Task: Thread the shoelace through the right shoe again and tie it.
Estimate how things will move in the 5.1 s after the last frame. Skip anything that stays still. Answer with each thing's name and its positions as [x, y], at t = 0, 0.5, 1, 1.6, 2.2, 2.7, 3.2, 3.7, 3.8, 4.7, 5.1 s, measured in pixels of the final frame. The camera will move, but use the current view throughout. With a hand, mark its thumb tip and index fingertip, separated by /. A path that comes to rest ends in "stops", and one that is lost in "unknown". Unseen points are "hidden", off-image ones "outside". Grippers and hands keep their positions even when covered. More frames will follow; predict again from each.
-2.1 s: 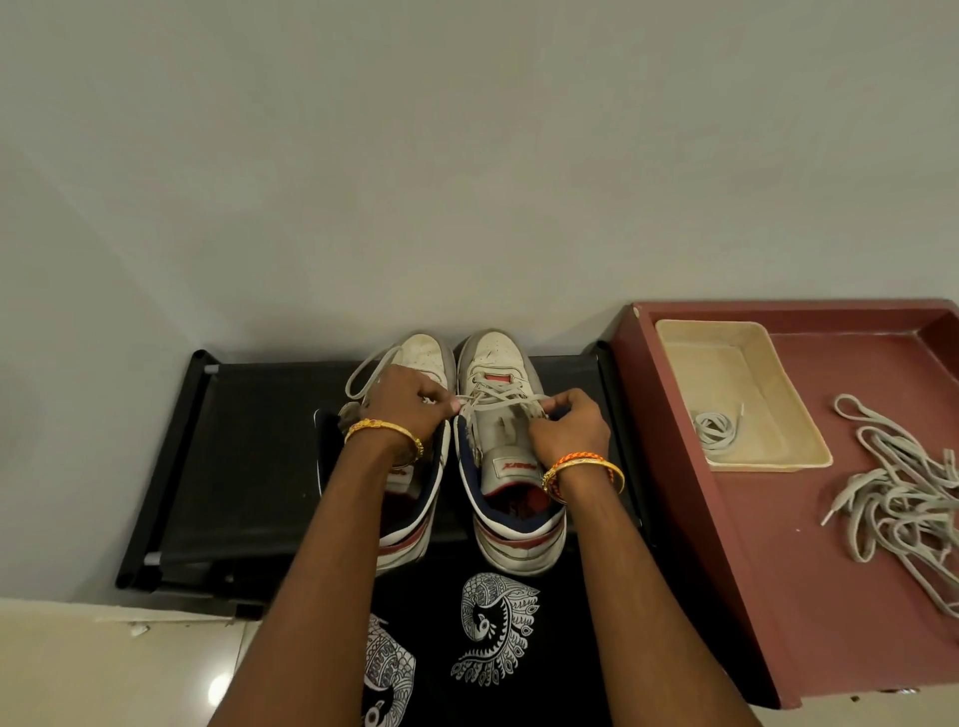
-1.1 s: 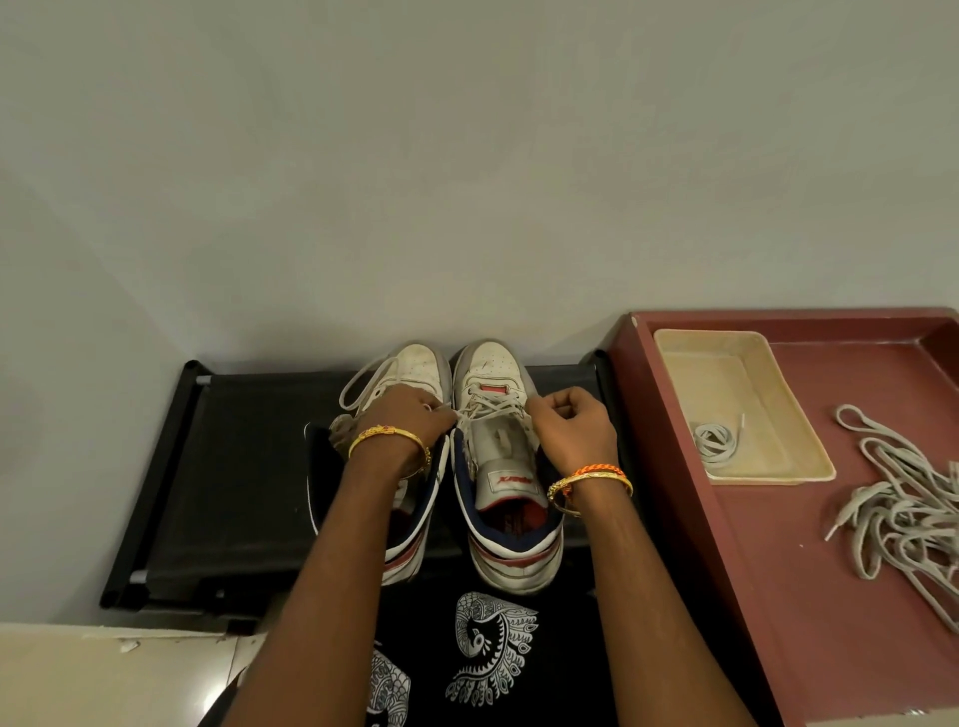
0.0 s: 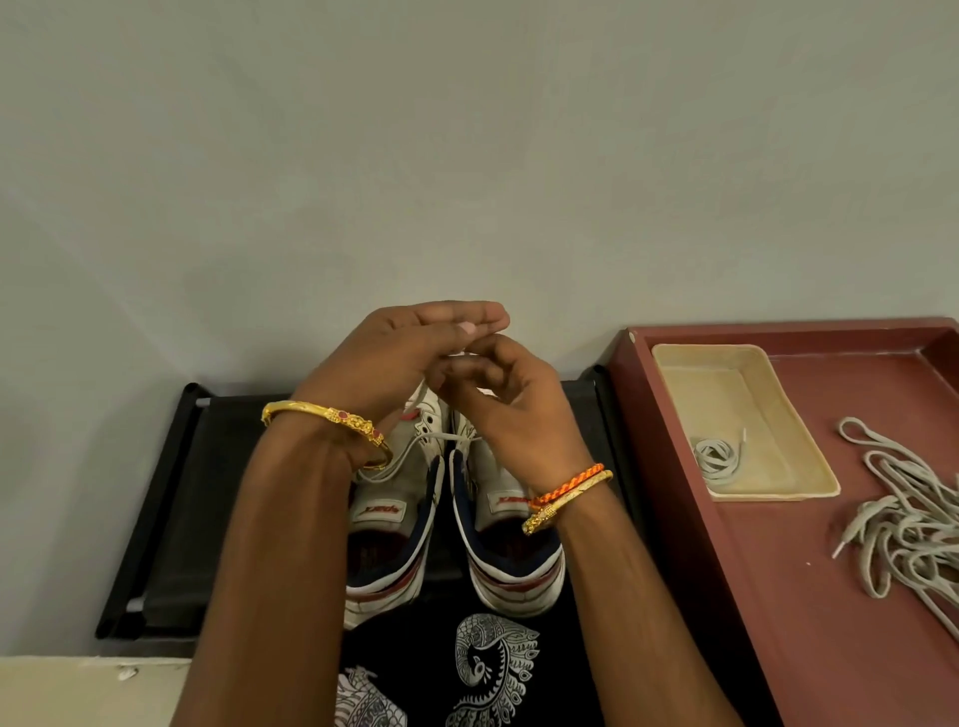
white shoelace: [458, 375] [474, 363] [475, 385] [507, 424] [516, 432] [514, 419] [504, 432] [541, 450] [512, 433] [541, 442] [553, 441]
white and navy sneaker: [502, 492] [502, 492] [502, 492] [507, 480] [513, 480] [515, 481] [511, 472] [508, 483] stops
left hand: [470, 328]/[508, 313] [394, 338]/[391, 320] [340, 369]/[286, 365] [495, 414]/[496, 413] [505, 425]/[511, 431] [517, 425]/[518, 432] [586, 492]/[553, 506] [575, 494]/[541, 521] stops
right hand: [438, 378]/[438, 353] [558, 366]/[552, 371] [600, 391]/[594, 376] [510, 444]/[516, 444] [549, 441]/[538, 432] [540, 430]/[536, 445] [600, 386]/[597, 389] [577, 362]/[578, 369] [548, 412]/[550, 417] [590, 424]/[588, 437] [617, 421]/[613, 435]

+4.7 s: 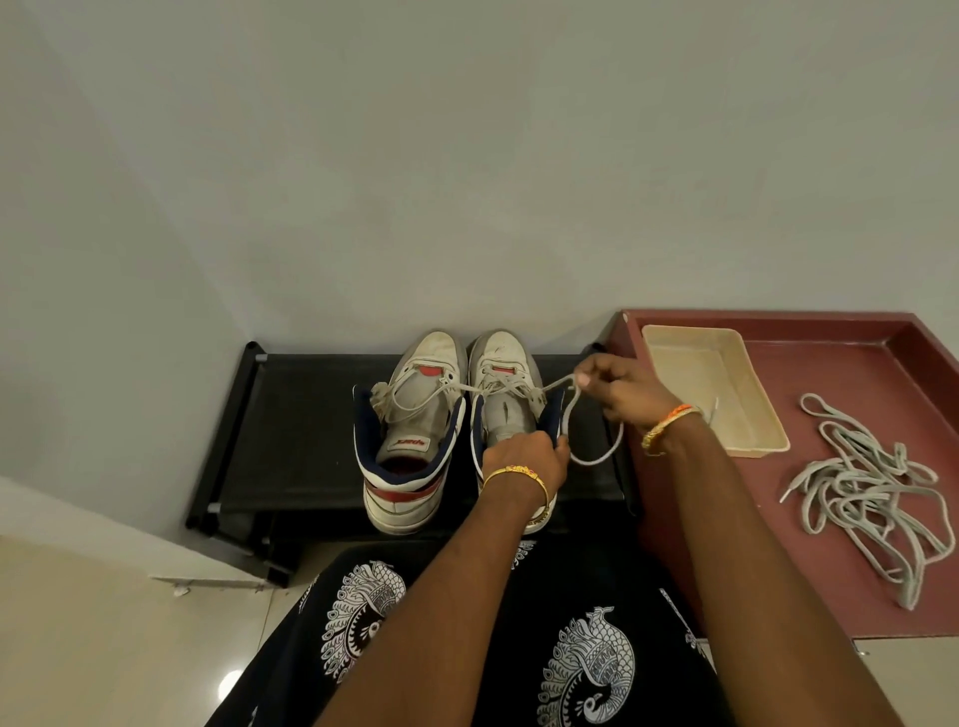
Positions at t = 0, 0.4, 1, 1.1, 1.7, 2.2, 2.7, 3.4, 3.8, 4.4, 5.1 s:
white shoelace: [541, 390] [550, 386] [514, 380] [509, 378] [488, 384] [484, 385] [507, 395] [495, 386] [490, 383] stops
left hand: [564, 431]/[540, 453] [564, 432]/[540, 455] [480, 395]/[471, 397] [478, 395]/[470, 398] [462, 400]/[453, 396] [472, 389]/[450, 366] [468, 391]/[471, 388] [473, 398]/[476, 392] [474, 393]/[472, 391] [472, 396]/[462, 396] [464, 395]/[462, 394]
right hand: [580, 377]/[578, 386] [601, 373]/[596, 382] [537, 369]/[531, 360] [521, 366]/[517, 362] [499, 391]/[496, 389] [491, 393]/[488, 390] [523, 415]/[553, 387] [511, 395]/[510, 387] [504, 396]/[503, 387] [498, 393]/[495, 386] [488, 402]/[493, 393]

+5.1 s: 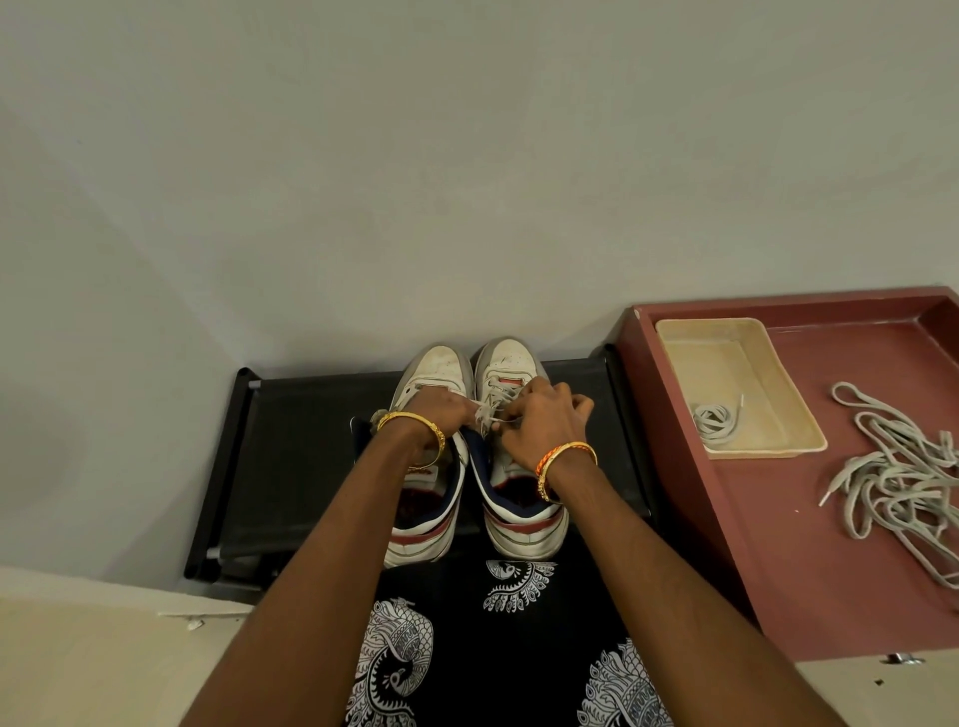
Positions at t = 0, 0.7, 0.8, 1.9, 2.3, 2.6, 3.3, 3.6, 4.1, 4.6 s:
white shoelace: [496, 405] [491, 411] [480, 400] [503, 398] [484, 397] [481, 405] [494, 391] [507, 354] [491, 378] [522, 398]
left hand: [471, 412]/[468, 410] [426, 359]/[433, 363] [388, 301]/[405, 303] [470, 403]/[472, 401] [436, 334]/[446, 340] [459, 384]/[464, 389] [525, 328]/[546, 346] [460, 317]/[474, 312] [383, 361]/[349, 370] [512, 384]/[512, 386]
right hand: [497, 420]/[501, 408] [546, 446]/[567, 404] [549, 447]/[577, 413] [546, 435]/[554, 382] [542, 452]/[543, 411] [537, 455]/[536, 415] [486, 377]/[481, 353] [563, 371]/[555, 365] [606, 392]/[597, 379] [530, 394]/[537, 394]

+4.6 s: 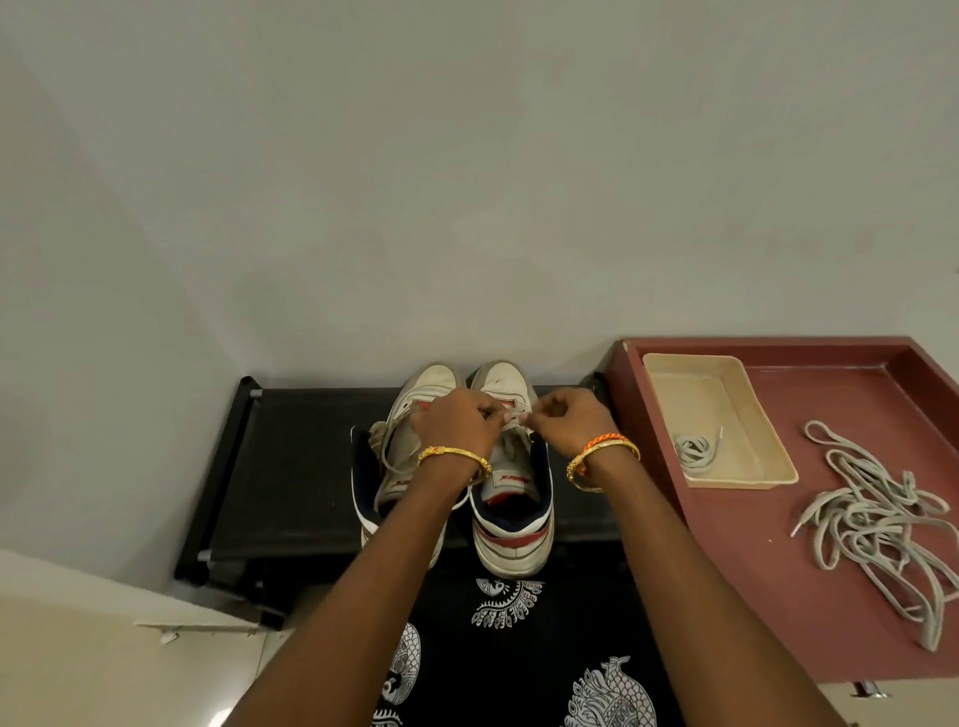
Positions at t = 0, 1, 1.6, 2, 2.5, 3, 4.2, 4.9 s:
white shoelace: [514, 418] [512, 418] [511, 412] [522, 426] [537, 426] [534, 427] [501, 422] [496, 423]
left hand: [505, 405]/[506, 407] [518, 432]/[511, 428] [525, 431]/[517, 429] [565, 484]/[541, 475] [562, 486]/[529, 494] [560, 482]/[531, 490] [470, 435]/[472, 428] [473, 432]/[475, 419]
right hand: [522, 415]/[528, 415] [538, 447]/[534, 436] [543, 436]/[536, 436] [595, 397]/[591, 391] [579, 343]/[565, 345] [588, 400]/[579, 398] [514, 438]/[511, 421] [505, 435]/[517, 419]

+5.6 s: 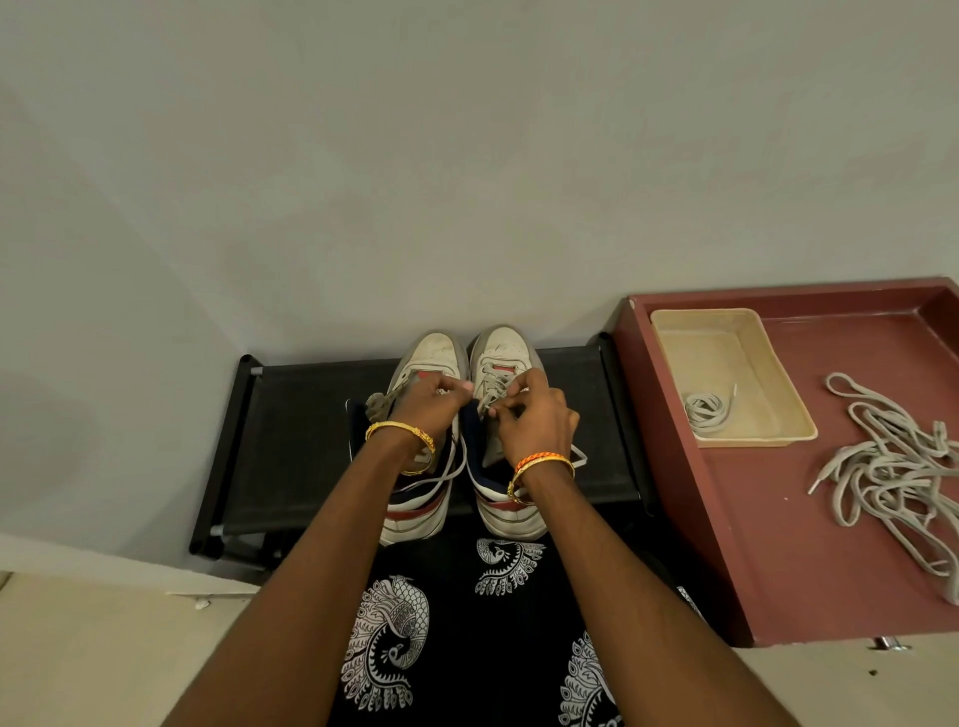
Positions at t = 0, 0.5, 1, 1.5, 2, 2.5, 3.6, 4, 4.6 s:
white shoelace: [491, 393] [489, 392] [435, 330] [497, 386] [484, 387] [494, 389] [489, 332] [479, 399] [501, 352]
left hand: [467, 383]/[466, 389] [465, 395]/[459, 375] [315, 204]/[324, 161] [477, 388]/[458, 393] [454, 370]/[437, 371] [467, 376]/[467, 400] [498, 277]/[492, 259] [442, 360]/[429, 345] [465, 343]/[454, 334]
right hand: [507, 404]/[511, 389] [496, 412]/[506, 384] [537, 442]/[567, 420] [524, 445]/[552, 431] [520, 446]/[545, 430] [523, 450]/[543, 432] [496, 313]/[483, 314] [562, 354]/[558, 352] [543, 343]/[539, 346]

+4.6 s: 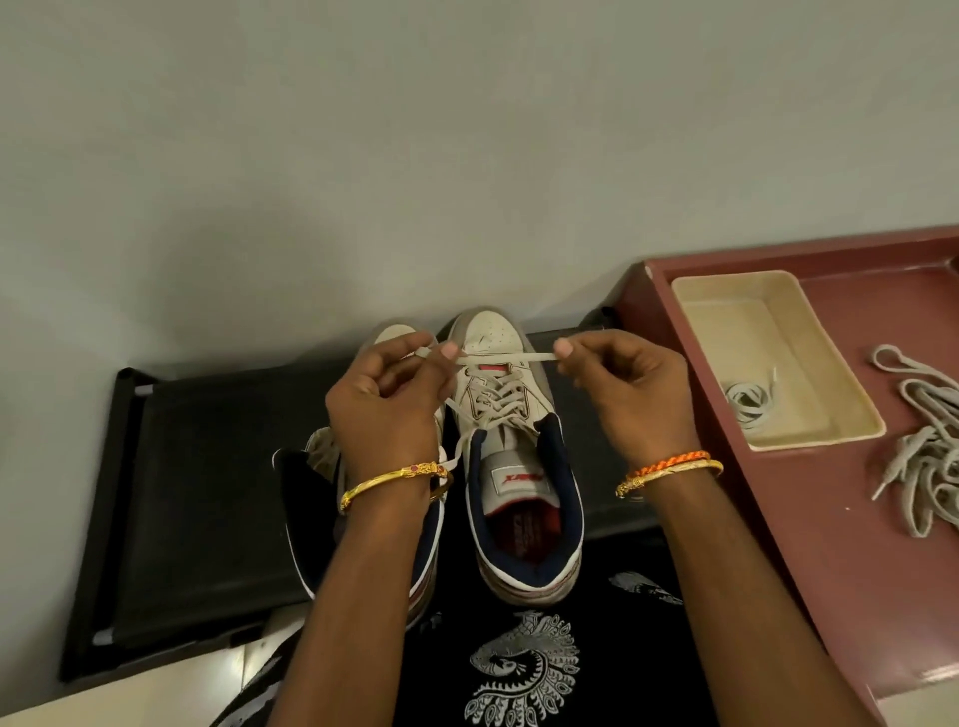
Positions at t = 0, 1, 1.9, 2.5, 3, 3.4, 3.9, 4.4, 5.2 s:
white shoelace: [502, 360] [507, 398] [501, 403] [504, 402] [506, 401] [511, 398] [564, 418] [525, 414] [517, 411]
left hand: [448, 350]/[430, 337] [497, 372]/[506, 382] [503, 413]/[505, 409] [510, 416]/[511, 411] [515, 413]/[511, 410] [528, 415]/[523, 414] [492, 432]/[497, 389] [485, 458]/[424, 405] [487, 450]/[463, 433]
right hand: [560, 342]/[554, 346] [509, 397]/[519, 398] [516, 427]/[521, 429] [534, 420]/[533, 425] [533, 422]/[533, 423] [538, 415]/[536, 416] [681, 324]/[702, 316] [570, 425]/[556, 433] [594, 439]/[570, 413]

